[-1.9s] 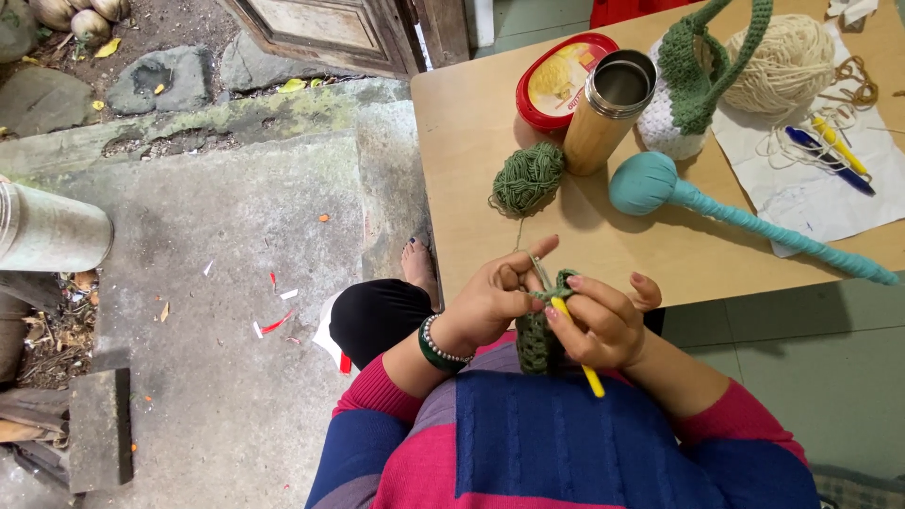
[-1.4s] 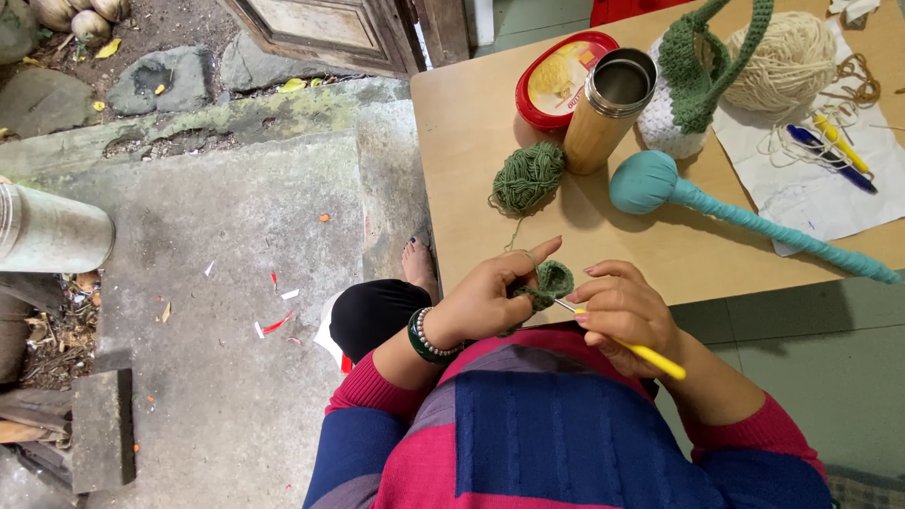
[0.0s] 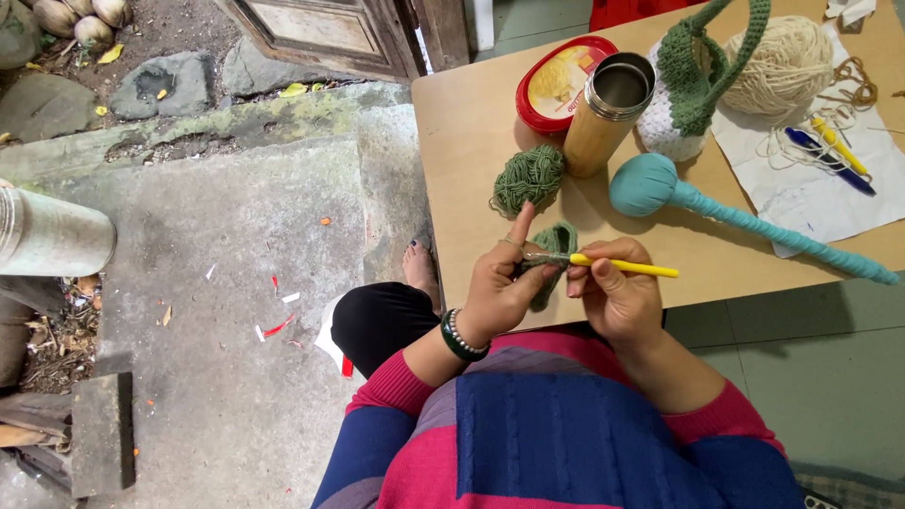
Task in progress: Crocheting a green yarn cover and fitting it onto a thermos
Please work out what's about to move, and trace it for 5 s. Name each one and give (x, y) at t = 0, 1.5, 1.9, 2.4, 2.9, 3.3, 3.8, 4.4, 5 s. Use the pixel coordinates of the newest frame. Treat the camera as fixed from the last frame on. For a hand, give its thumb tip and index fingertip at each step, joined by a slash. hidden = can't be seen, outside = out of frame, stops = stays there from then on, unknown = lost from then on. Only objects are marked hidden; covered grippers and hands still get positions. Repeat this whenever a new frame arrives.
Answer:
yellow-handled crochet hook: (611, 264) (598, 262) (593, 258) (613, 267) (622, 305) (632, 315) (620, 277) (601, 264) (630, 310)
green crocheted cover piece: (549, 262) (536, 304) (537, 235) (533, 297) (519, 324) (511, 328) (545, 303) (548, 282) (520, 324)
left hand: (548, 266)/(522, 205) (551, 269)/(537, 209) (542, 242)/(516, 201) (546, 271)/(531, 207) (543, 294)/(551, 238) (541, 313)/(556, 305) (563, 282)/(557, 231) (553, 262)/(532, 214) (547, 303)/(558, 277)
right hand: (600, 258)/(592, 250) (593, 253)/(583, 252) (582, 248)/(574, 245) (593, 264)/(587, 257) (591, 302)/(586, 294) (599, 317)/(593, 311) (606, 273)/(600, 268) (597, 258)/(592, 250) (600, 310)/(595, 302)

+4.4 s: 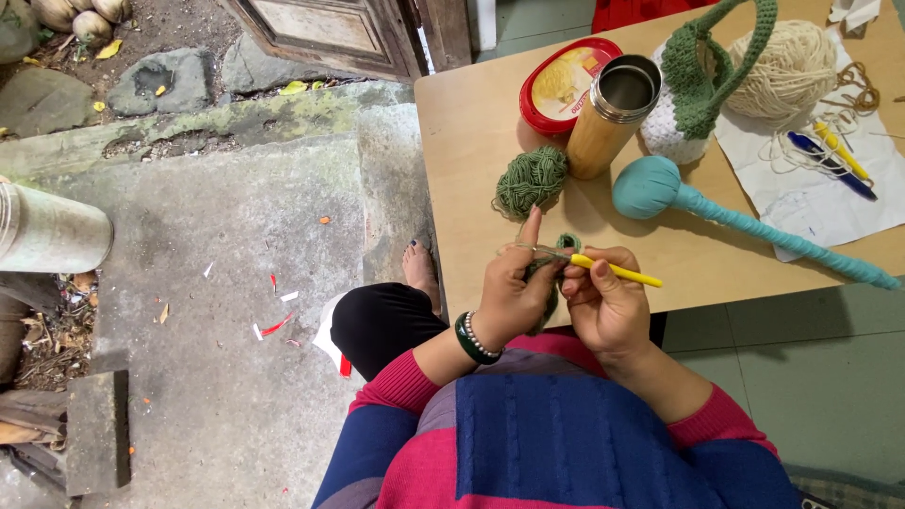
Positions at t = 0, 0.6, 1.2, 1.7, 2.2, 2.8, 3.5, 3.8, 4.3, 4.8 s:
yellow-handled crochet hook: (602, 266) (633, 311) (616, 282) (596, 256) (601, 255) (604, 317) (569, 317) (584, 332) (612, 265) (589, 261)
green crocheted cover piece: (550, 283) (521, 325) (548, 303) (525, 324) (533, 322) (549, 327) (532, 325) (526, 319) (548, 297) (541, 280)
left hand: (555, 263)/(535, 215) (549, 304)/(561, 278) (556, 303)/(565, 257) (535, 293)/(528, 233) (551, 300)/(538, 230) (553, 299)/(546, 237) (544, 292)/(541, 234) (547, 298)/(558, 245) (548, 282)/(563, 232) (550, 275)/(538, 206)
right hand: (599, 259)/(594, 251) (603, 312)/(598, 304) (605, 279)/(591, 281) (588, 248)/(583, 252) (586, 251)/(583, 256) (576, 313)/(578, 308) (556, 290)/(546, 299) (564, 317)/(562, 323) (605, 259)/(592, 260) (588, 252)/(575, 255)

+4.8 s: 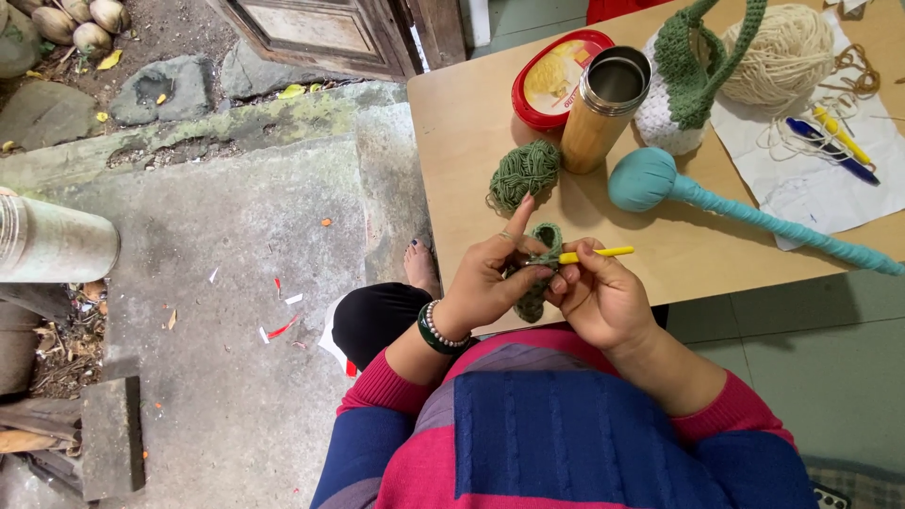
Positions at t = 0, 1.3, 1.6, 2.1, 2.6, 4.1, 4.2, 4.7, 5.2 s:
yellow-handled crochet hook: (585, 256) (578, 250) (608, 257) (625, 284) (599, 259) (629, 293) (635, 299) (624, 279) (603, 271)
green crocheted cover piece: (536, 276) (527, 214) (535, 276) (512, 319) (524, 310) (511, 327) (508, 327) (535, 296) (542, 247)
left hand: (544, 270)/(530, 202) (536, 239)/(509, 208) (538, 262)/(521, 205) (528, 293)/(540, 242) (546, 280)/(543, 227) (536, 292)/(531, 232) (536, 292)/(528, 231) (542, 286)/(522, 227) (554, 261)/(529, 227)
right hand: (584, 247)/(572, 250) (574, 243)/(561, 236) (599, 254)/(588, 247) (600, 289)/(589, 280) (592, 252)/(579, 252) (602, 296)/(593, 288) (604, 302)/(596, 295) (609, 274)/(601, 267) (584, 263)/(581, 262)

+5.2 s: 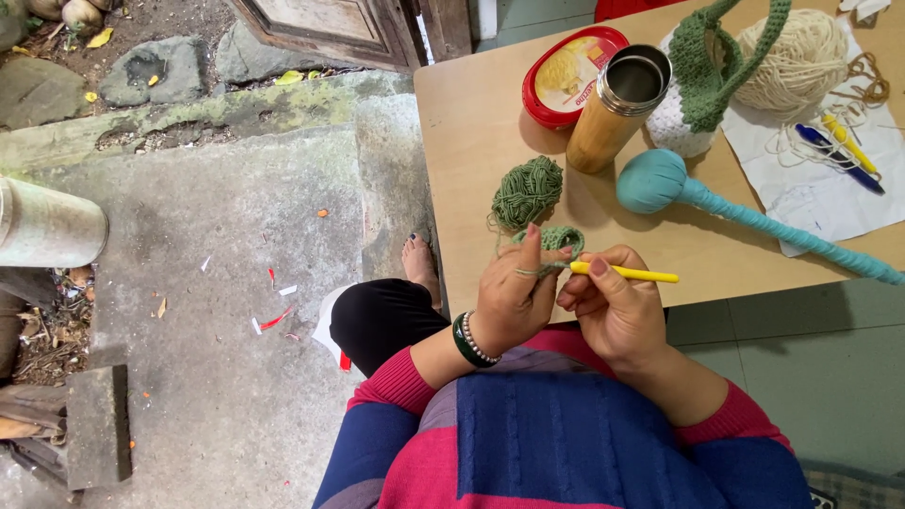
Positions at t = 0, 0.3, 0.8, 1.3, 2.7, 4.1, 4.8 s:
yellow-handled crochet hook: (614, 271) (613, 269) (644, 312) (667, 313) (628, 276) (603, 271) (583, 258)
green crocheted cover piece: (556, 246) (554, 261) (526, 325) (524, 336) (540, 306) (562, 330) (551, 333)
left hand: (566, 260)/(544, 225) (557, 262)/(534, 216) (555, 303)/(560, 243) (549, 331)/(568, 316) (557, 277)/(542, 220) (570, 294)/(567, 256) (533, 311)/(528, 238)
right hand: (594, 263)/(591, 262) (609, 262)/(601, 253) (620, 315)/(615, 304) (640, 323)/(627, 316) (616, 274)/(611, 263) (599, 267)/(578, 264) (576, 262)/(561, 270)

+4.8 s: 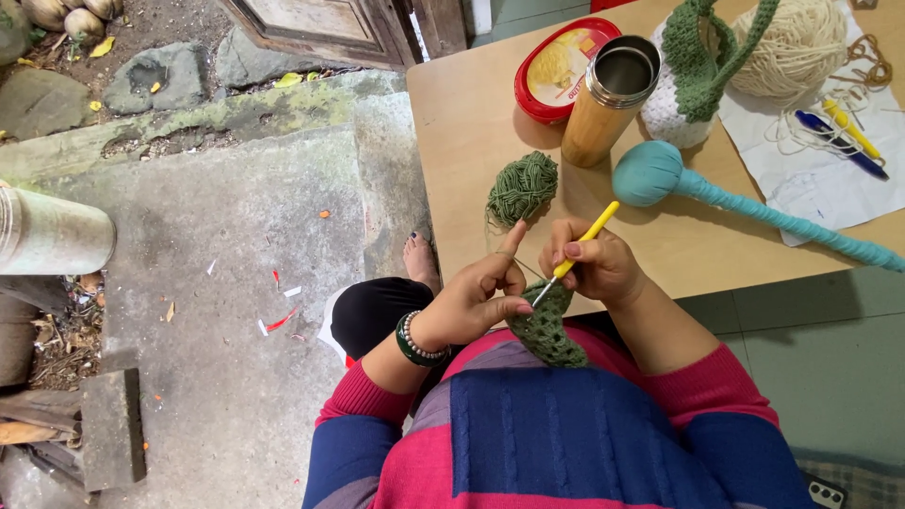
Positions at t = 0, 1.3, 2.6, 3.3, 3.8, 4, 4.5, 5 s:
yellow-handled crochet hook: (578, 249) (492, 288) (528, 281) (588, 268) (572, 200) (569, 207) (613, 211) (613, 211)
green crocheted cover piece: (547, 325) (540, 328) (519, 314) (578, 304) (543, 253) (559, 243) (558, 257) (541, 259)
left hand: (529, 304)/(522, 230) (520, 320)/(525, 237) (534, 296)/(523, 218) (547, 308)/(534, 215) (506, 223)/(494, 206) (557, 278)/(557, 234) (551, 303)/(552, 267) (516, 337)/(523, 302)
right hand: (571, 253)/(556, 262) (559, 283)/(570, 275) (579, 251)/(563, 252) (617, 245)/(590, 245) (576, 195)/(576, 196) (577, 205)/(578, 203) (640, 241)/(690, 216) (538, 279)/(542, 231)

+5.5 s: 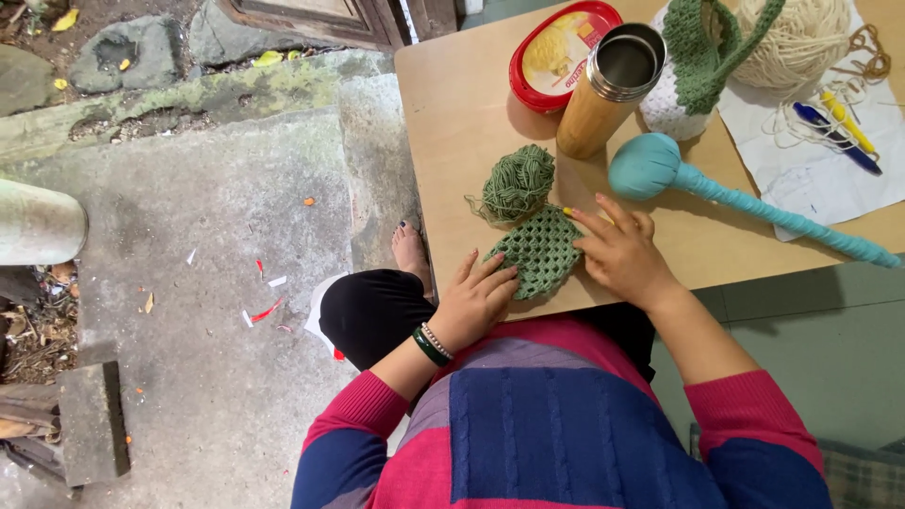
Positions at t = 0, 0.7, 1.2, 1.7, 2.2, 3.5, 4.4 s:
green crocheted cover piece: (536, 254) (536, 259) (530, 254) (530, 258) (527, 251) (524, 268) (527, 263)
left hand: (510, 292)/(519, 280) (523, 292)/(533, 265) (551, 325)/(550, 270) (512, 335)/(513, 288) (507, 309)/(517, 293) (508, 310)/(496, 300) (540, 277)/(525, 231)
right hand: (586, 251)/(576, 244) (575, 235)/(576, 208) (571, 275)/(569, 267) (577, 233)/(579, 225) (506, 331)/(495, 277) (590, 248)/(579, 225) (538, 252)/(530, 232)

